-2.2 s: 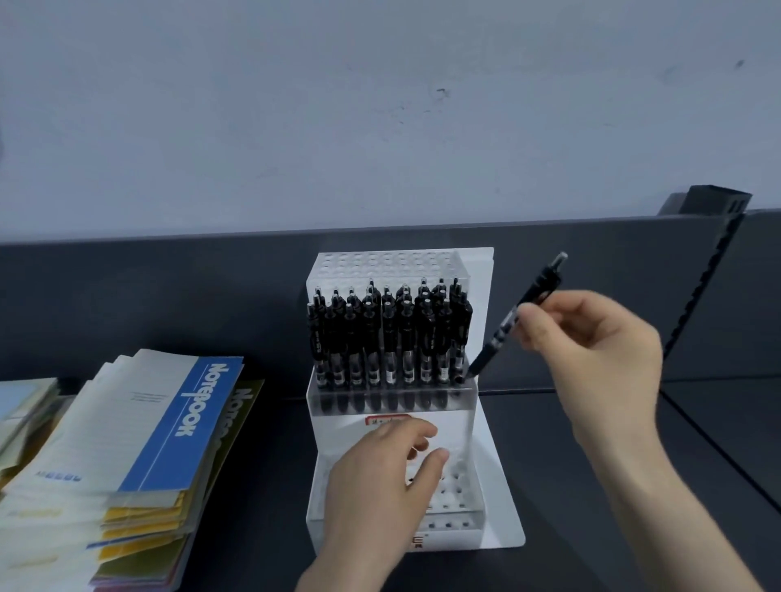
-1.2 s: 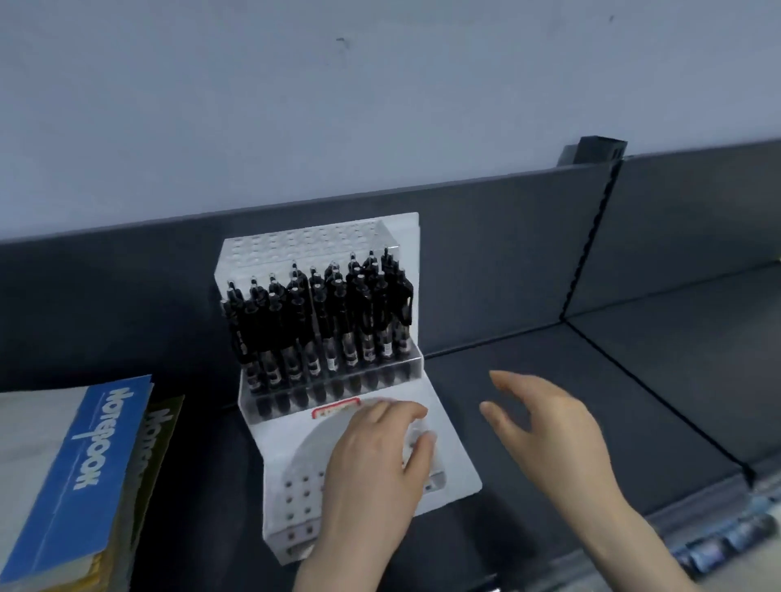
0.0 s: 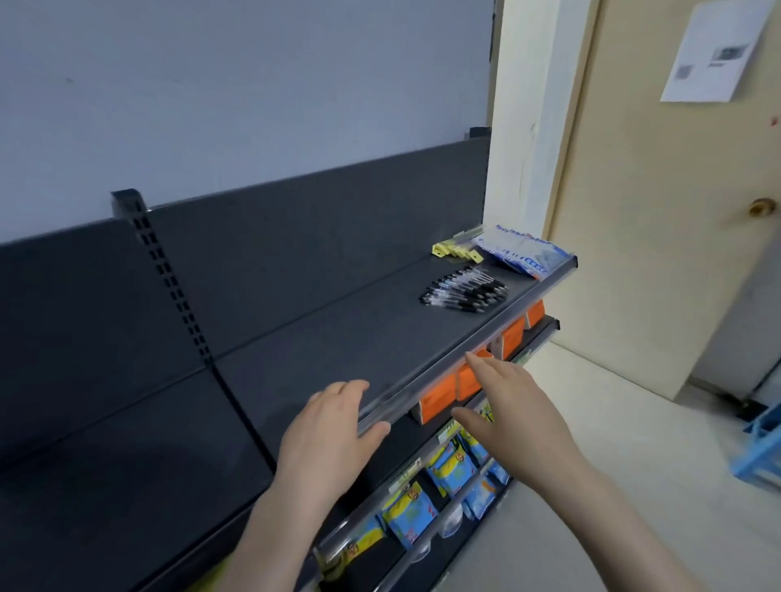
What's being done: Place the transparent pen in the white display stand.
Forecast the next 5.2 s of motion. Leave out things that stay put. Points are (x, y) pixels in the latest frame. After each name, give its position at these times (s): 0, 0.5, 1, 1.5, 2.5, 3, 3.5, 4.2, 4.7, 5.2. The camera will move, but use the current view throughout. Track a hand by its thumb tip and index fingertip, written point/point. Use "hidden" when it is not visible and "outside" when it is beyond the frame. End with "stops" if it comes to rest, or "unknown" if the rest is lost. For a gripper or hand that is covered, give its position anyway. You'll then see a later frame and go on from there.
bunch of transparent pens: hidden hidden hidden hidden (440, 301) (420, 286) (376, 364) outside hidden hidden
small bunch of transparent pens: hidden hidden hidden hidden (478, 263) (441, 251) (390, 289) outside outside outside
left hand: (390, 409)/(369, 363) (429, 321)/(411, 299) (443, 295)/(425, 283) (458, 284)/(435, 292) (437, 292)/(444, 295) (420, 281)/(427, 279) (374, 347)/(381, 350) outside unknown
right hand: (447, 398)/(463, 335) (481, 304)/(488, 267) (485, 277)/(486, 254) (489, 267)/(485, 256) (478, 261)/(485, 270) (448, 255)/(446, 258) (406, 291)/(410, 299) outside outside outside

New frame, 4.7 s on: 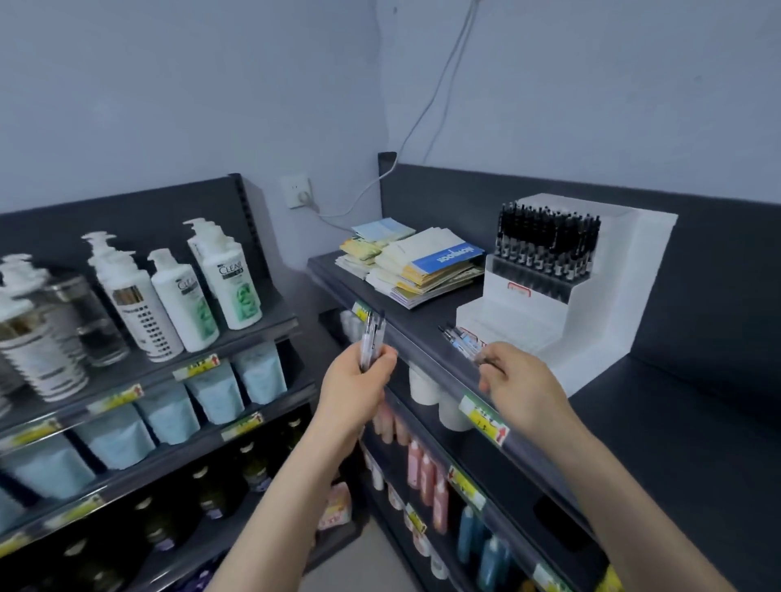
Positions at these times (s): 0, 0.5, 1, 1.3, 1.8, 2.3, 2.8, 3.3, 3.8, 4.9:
bunch of transparent pens: (370, 352) (403, 306) (414, 268) (428, 271) (430, 248) (429, 251) (434, 255) (445, 251) (445, 254) (451, 266)
small bunch of transparent pens: (466, 347) (460, 305) (447, 276) (447, 278) hidden hidden hidden hidden hidden hidden
transparent pen: hidden hidden hidden hidden (448, 238) (447, 231) (449, 252) (425, 228) stops
transparent pen: hidden hidden hidden hidden (431, 250) (427, 250) (429, 254) (435, 249) (457, 251) (435, 246)
left hand: (388, 353)/(389, 365) (418, 310)/(418, 314) (429, 273)/(427, 273) (444, 274)/(441, 275) (444, 247)/(441, 248) (443, 252)/(438, 254) (447, 255)/(444, 258) (453, 250)/(452, 260) (451, 254)/(447, 262) (457, 268)/(457, 273)
right hand: (490, 364)/(475, 366) (475, 319)/(466, 323) (454, 290)/(443, 288) (448, 289)/(439, 287) (486, 275)/(482, 264) (483, 270)/(481, 260) (478, 290)/(479, 287) (455, 272)/(454, 259) (474, 273)/(473, 264) (467, 256)/(466, 252)

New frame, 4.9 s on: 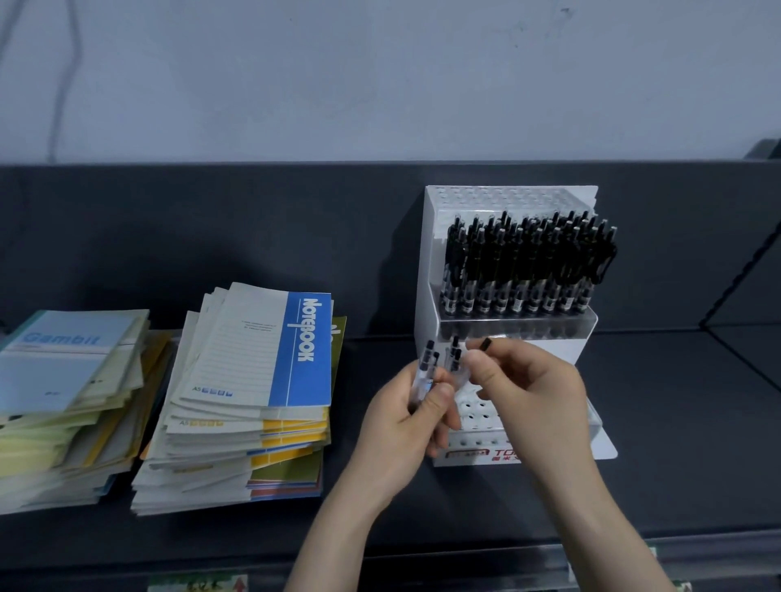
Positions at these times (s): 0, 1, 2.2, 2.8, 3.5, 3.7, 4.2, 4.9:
bunch of transparent pens: (423, 381) (385, 374) hidden hidden hidden hidden hidden hidden
transparent pen: (465, 372) (461, 391) (457, 400) stops
transparent pen: hidden hidden (503, 358) (468, 378) stops
transparent pen: hidden hidden (401, 357) (398, 364) (535, 339) (503, 362) (470, 388) (473, 396)
left hand: (445, 382)/(452, 390) (394, 372)/(403, 386) (408, 364)/(416, 341) (393, 374)/(409, 364) (417, 372)/(416, 361) (422, 399)/(407, 368) (417, 401)/(403, 370) (489, 461)/(468, 433)
right hand: (468, 354)/(466, 348) (452, 362)/(466, 356) (519, 325)/(519, 314) (470, 354)/(476, 340) (560, 311)/(558, 315) (512, 334)/(518, 325) (471, 372)/(476, 367) (569, 478)/(591, 422)

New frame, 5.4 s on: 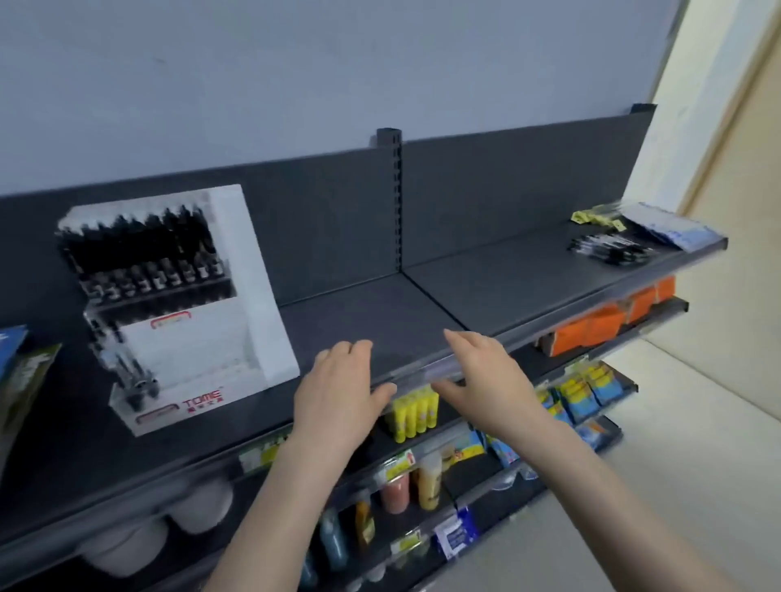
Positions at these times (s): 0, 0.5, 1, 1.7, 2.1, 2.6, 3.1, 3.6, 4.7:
bunch of transparent pens: hidden hidden hidden hidden hidden (597, 249) (597, 249) (600, 239) (556, 375)
small bunch of transparent pens: hidden hidden hidden hidden hidden (635, 239) (635, 224) (618, 219) (551, 321)
left hand: (397, 370)/(370, 327) (544, 336)/(519, 299) (589, 272)/(566, 249) (627, 246)/(603, 233) (629, 236)/(588, 243) (606, 244)/(596, 252) (597, 240)/(598, 250) (597, 229)/(602, 235) (550, 352)/(570, 365)
right hand: (429, 372)/(445, 320) (580, 342)/(589, 298) (632, 272)/(639, 240) (658, 239)/(657, 219) (645, 238)/(642, 235) (635, 245)/(641, 243) (643, 227)/(644, 230) (625, 224)/(625, 227) (568, 331)/(565, 338)

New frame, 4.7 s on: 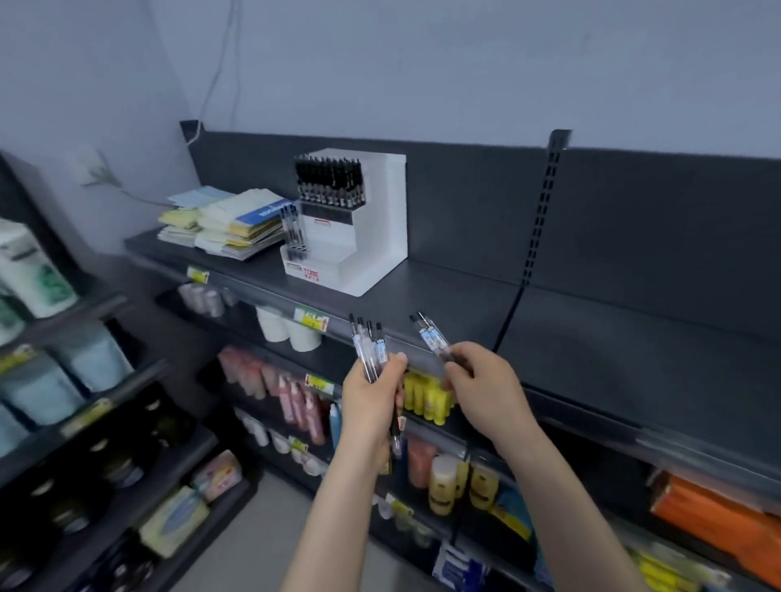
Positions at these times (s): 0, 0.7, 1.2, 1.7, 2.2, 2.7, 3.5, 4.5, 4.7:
bunch of transparent pens: (375, 366) (274, 293) (270, 264) (251, 232) (243, 215) (241, 211) (249, 218) stops
small bunch of transparent pens: (436, 342) (310, 279) (296, 250) (270, 230) hidden hidden hidden hidden hidden
transparent pen: hidden hidden hidden hidden (287, 214) (289, 227) (284, 237) stops
transparent pen: hidden hidden hidden hidden (253, 227) (250, 225) (258, 231) (303, 220) (303, 232)
left hand: (402, 357)/(396, 373) (295, 287)/(294, 295) (288, 256)/(287, 265) (268, 229)/(261, 236) (257, 213)/(251, 218) (253, 209)/(249, 216) (260, 215)/(256, 224) (249, 214)/(256, 216) (251, 221)/(257, 221)
right hand: (451, 365)/(440, 367) (325, 300)/(315, 298) (310, 265)/(301, 261) (277, 241)/(267, 237) (287, 219)/(284, 215) (289, 234)/(288, 231) (284, 234)/(282, 231) (300, 219)/(305, 215) (301, 231)/(304, 229)

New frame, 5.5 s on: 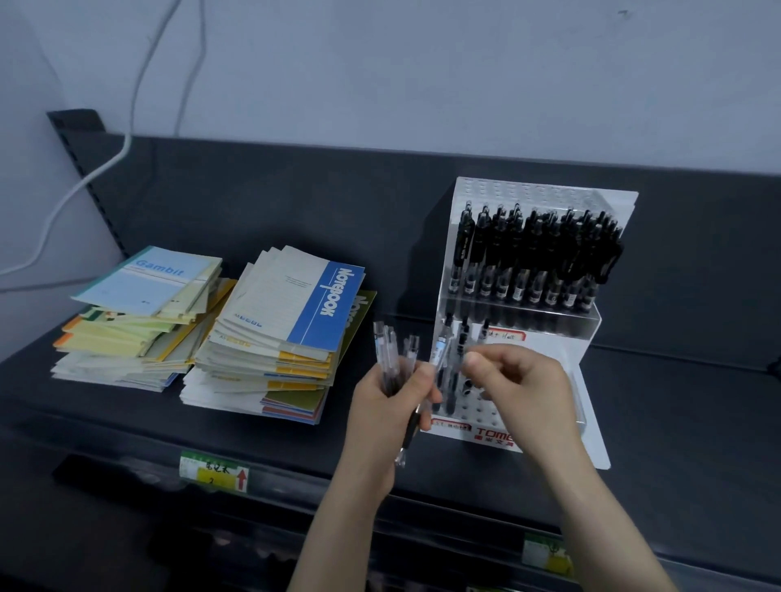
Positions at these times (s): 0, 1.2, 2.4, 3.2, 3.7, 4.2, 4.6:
bunch of transparent pens: (398, 369) (388, 370) (409, 364) (442, 363) (443, 364) (434, 366) (436, 365)
transparent pen: (426, 385) (476, 371) (476, 377) hidden hidden hidden hidden
transparent pen: hidden hidden (508, 345) (476, 377) stops
transparent pen: hidden hidden hidden (455, 361) (543, 326) (503, 338) (491, 351)
left hand: (429, 365)/(430, 379) (401, 370)/(408, 376) (426, 361)/(433, 379) (448, 372)/(458, 384) (453, 373)/(475, 383) (446, 373)/(465, 387) (448, 373)/(466, 387)
right hand: (467, 356)/(466, 354) (474, 358)/(481, 352) (522, 321)/(521, 319) (502, 359)/(501, 355) (576, 307)/(567, 308) (513, 317)/(509, 311) (497, 332)/(495, 330)

